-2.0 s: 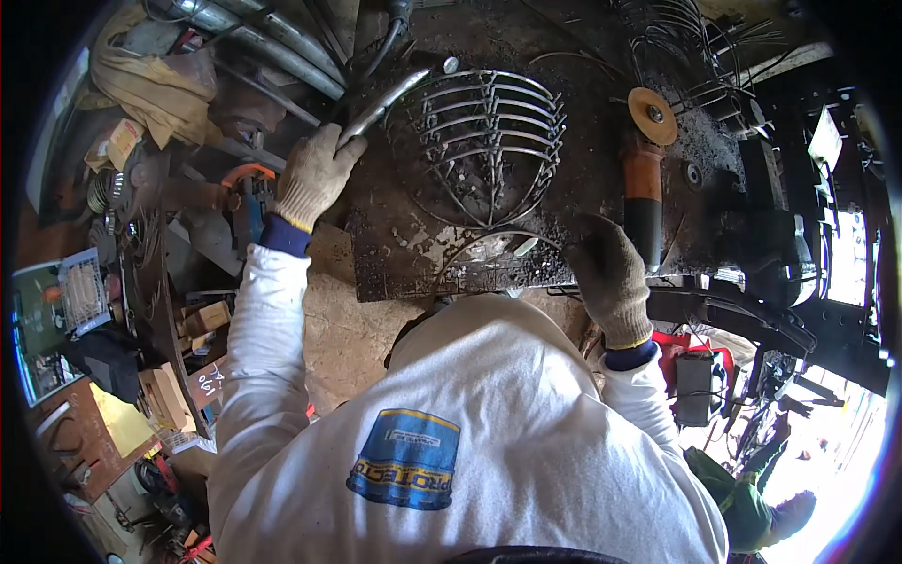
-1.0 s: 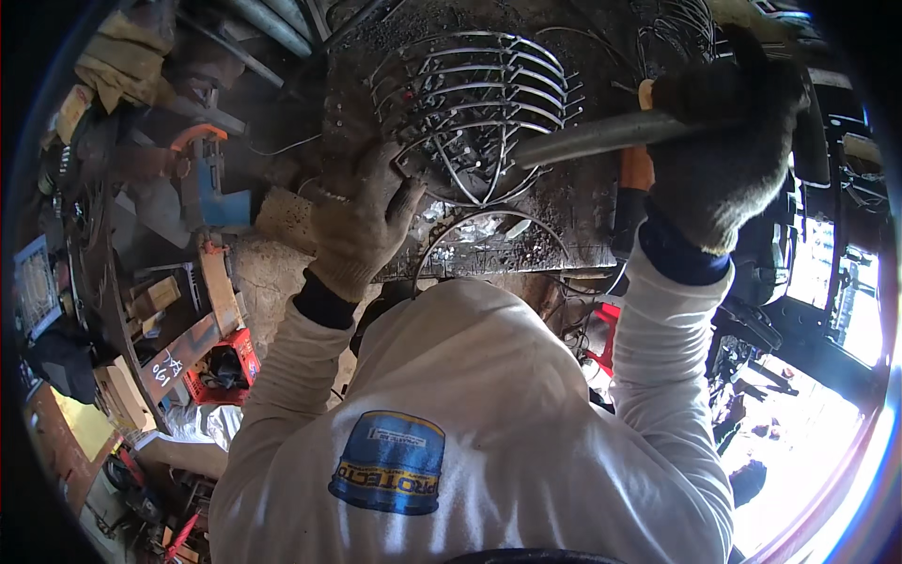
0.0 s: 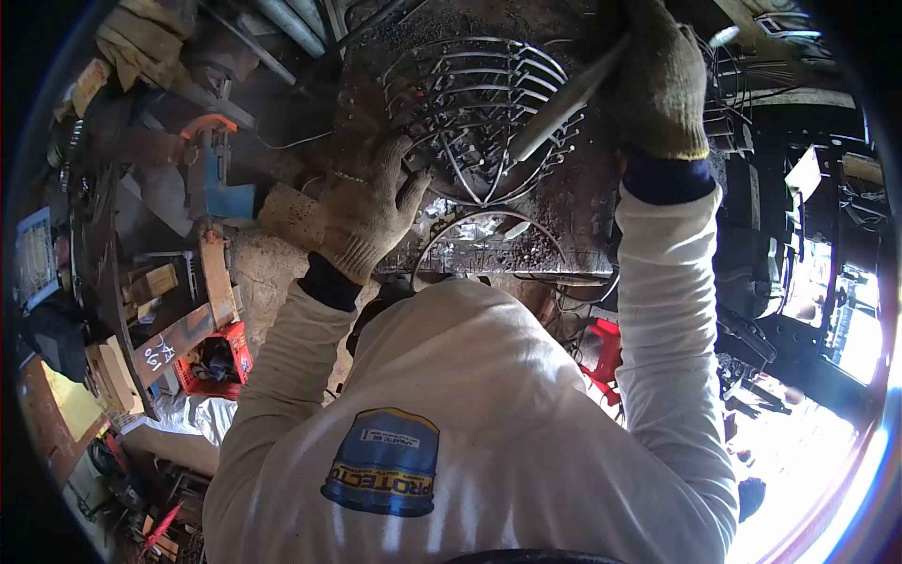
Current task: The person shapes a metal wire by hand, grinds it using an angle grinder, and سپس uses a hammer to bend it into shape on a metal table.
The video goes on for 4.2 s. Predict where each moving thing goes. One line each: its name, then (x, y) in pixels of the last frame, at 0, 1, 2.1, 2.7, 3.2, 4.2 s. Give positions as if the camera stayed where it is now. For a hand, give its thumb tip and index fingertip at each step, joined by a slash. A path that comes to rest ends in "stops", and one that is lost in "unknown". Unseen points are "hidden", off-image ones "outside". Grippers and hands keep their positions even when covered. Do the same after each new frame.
metal hammer with steel handle: (609, 62) (643, 193) (697, 160) (601, 248) (582, 256) (610, 211)
left hand: (421, 177)/(408, 138) (421, 175)/(404, 136) (419, 174)/(401, 136) (513, 174)/(510, 137) (509, 162)/(501, 134) (499, 189)/(499, 147)
right hand: outside/(598, 3) (638, 190)/(600, 146) (744, 86)/(699, 75) (601, 182)/(579, 188) (579, 192)/(560, 203) (596, 177)/(582, 176)

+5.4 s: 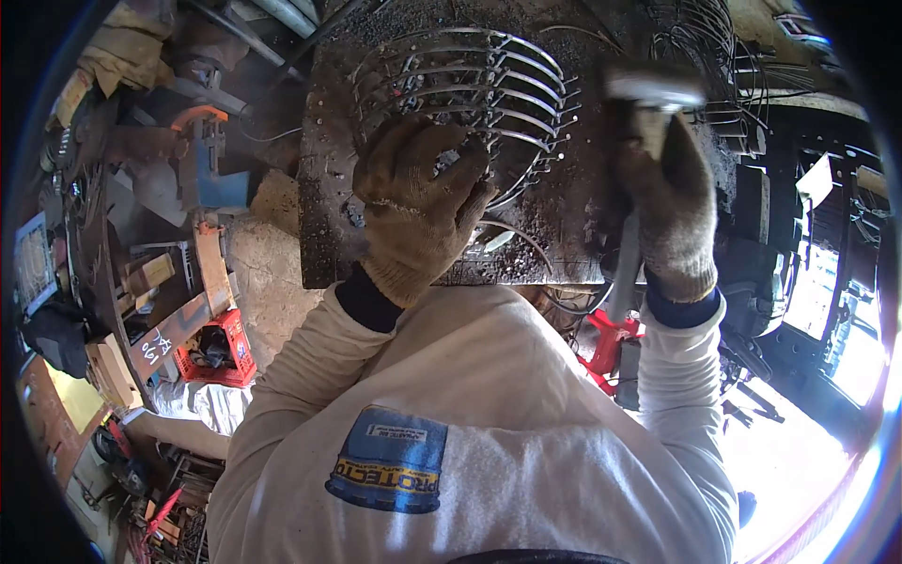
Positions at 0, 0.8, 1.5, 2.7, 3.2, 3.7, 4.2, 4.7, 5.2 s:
metal hammer with steel handle: (641, 176) (636, 79) (617, 63) (618, 81) (593, 145) (600, 141) (591, 146) stops
left hand: (477, 187)/(486, 149) (448, 119)/(447, 87) (456, 124)/(451, 87) (467, 132)/(449, 85) (476, 133)/(454, 86) (491, 126)/(455, 91) stops
right hand: (630, 131)/(621, 120) outside outside outside (536, 111)/(533, 57) (529, 122)/(545, 77) (523, 128)/(545, 83) (526, 134)/(557, 90) (562, 100)/(557, 69)

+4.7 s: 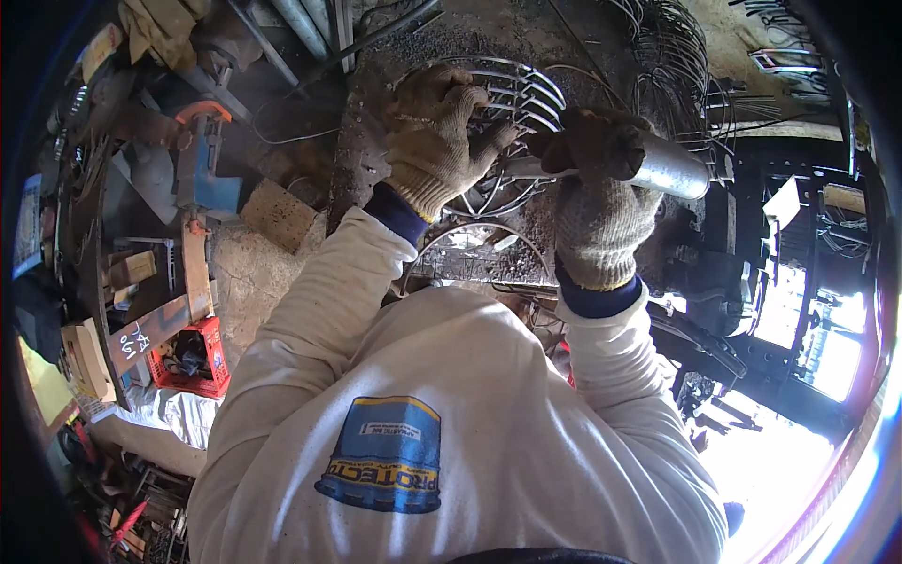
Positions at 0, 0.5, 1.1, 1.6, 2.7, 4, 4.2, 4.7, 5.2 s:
metal hammer with steel handle: (599, 158) (608, 155) (627, 189) (609, 156) (607, 178) (660, 225) (625, 245) (602, 218) (593, 223)
left hand: (511, 134)/(486, 100) (507, 138)/(483, 106) (510, 130)/(482, 99) (508, 136)/(480, 100) (491, 121)/(481, 94) (447, 225)/(452, 195) (459, 234)/(470, 201) (488, 203)/(488, 122) (503, 196)/(492, 116)
right hand: (551, 144)/(574, 114) (593, 116)/(583, 98) (607, 143)/(601, 131) (562, 115)/(567, 100) (559, 158)/(580, 127) (694, 158)/(668, 150) (623, 186)/(603, 185) (587, 182)/(568, 178) (576, 194)/(561, 194)

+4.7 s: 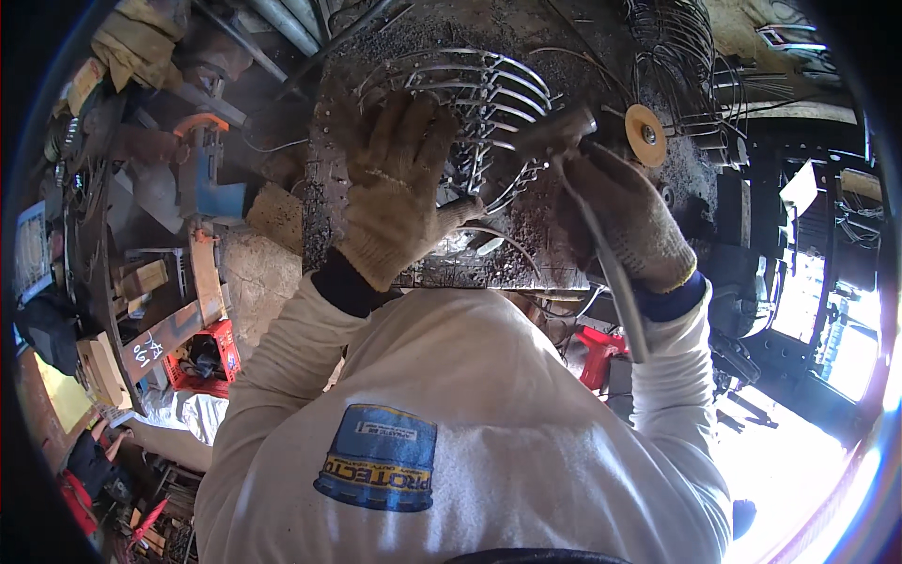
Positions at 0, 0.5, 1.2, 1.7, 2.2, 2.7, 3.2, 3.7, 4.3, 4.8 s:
metal hammer with steel handle: (589, 219) (579, 227) (633, 181) (622, 196) (587, 236) (586, 249) (582, 229) (594, 244) (630, 205) (636, 202)
left hand: (468, 206)/(453, 120) (483, 197)/(457, 114) stops
right hand: (568, 179)/(550, 174) (557, 194)/(543, 193) (621, 130)/(593, 137) (592, 169)/(574, 166) (607, 159)/(581, 158) (569, 197)/(549, 199) (558, 185)/(543, 190) (591, 178)/(566, 182) (620, 151)/(595, 156) (621, 154)/(587, 156)

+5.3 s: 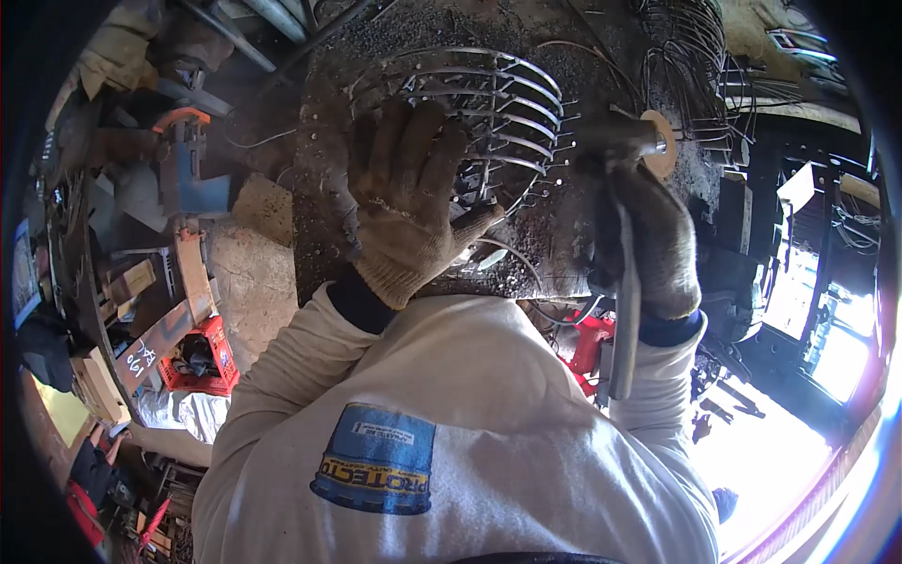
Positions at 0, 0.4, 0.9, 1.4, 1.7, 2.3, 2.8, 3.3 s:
metal hammer with steel handle: (627, 233) (608, 246) (577, 238) (561, 234) stops
curved metal wire: (481, 240) (481, 240) (470, 240) (467, 240) (509, 189) (485, 178) (476, 178) (473, 179)
left hand: (496, 206)/(462, 123) (444, 231)/(425, 178) (405, 266)/(403, 239) (376, 284)/(375, 265) (388, 209)/(389, 188) (402, 194)/(404, 173) (376, 191)/(373, 176) (376, 194)/(372, 179)
right hand: (626, 174)/(595, 172) (591, 204)/(579, 204) (565, 205)/(579, 183) (525, 273)/(528, 236) (554, 216)/(571, 189) (536, 208)/(538, 186) (537, 196)/(542, 173) (537, 197)/(540, 183)

